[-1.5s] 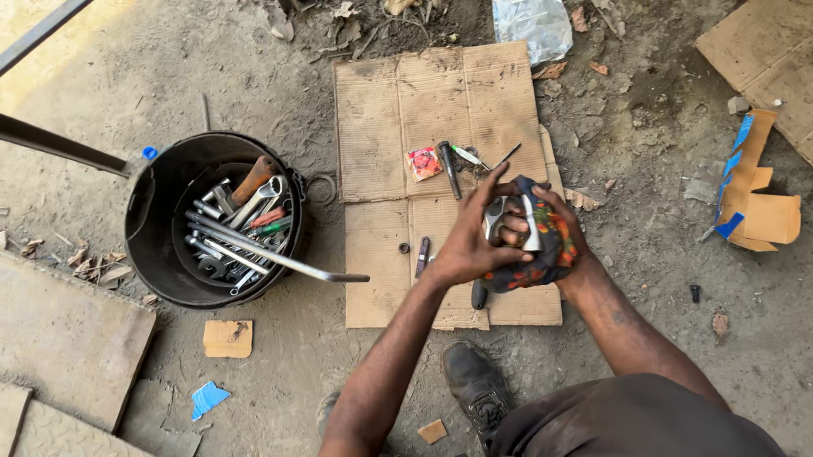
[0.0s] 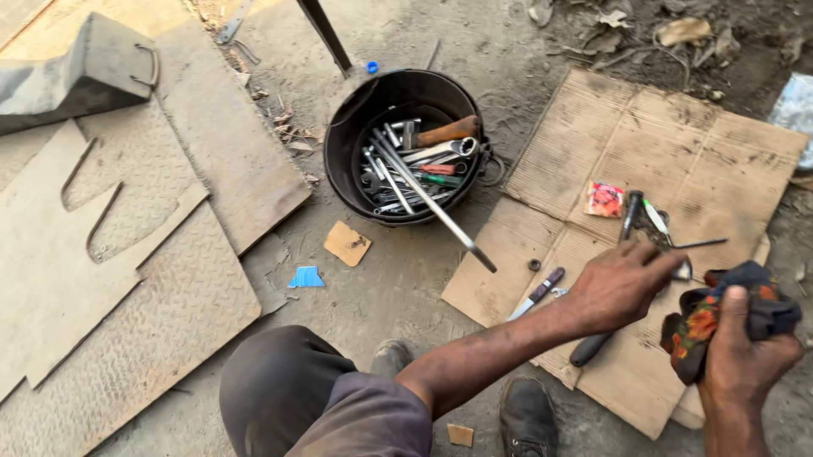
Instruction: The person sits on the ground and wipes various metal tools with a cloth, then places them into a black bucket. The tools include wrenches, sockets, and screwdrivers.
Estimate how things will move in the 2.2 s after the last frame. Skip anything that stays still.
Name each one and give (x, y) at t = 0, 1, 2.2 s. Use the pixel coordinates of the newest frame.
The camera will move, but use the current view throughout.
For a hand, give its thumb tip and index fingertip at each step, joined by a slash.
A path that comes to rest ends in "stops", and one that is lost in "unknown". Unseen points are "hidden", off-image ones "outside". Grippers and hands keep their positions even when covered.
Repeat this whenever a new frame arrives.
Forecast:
dark cloth with orange pattern: (724, 317) (713, 357) (764, 342)
left hand: (663, 288)/(682, 260) (434, 94)/(443, 76) (688, 249)/(688, 241)
right hand: (722, 300)/(726, 296) (722, 325)/(713, 318) (776, 329)/(795, 318)

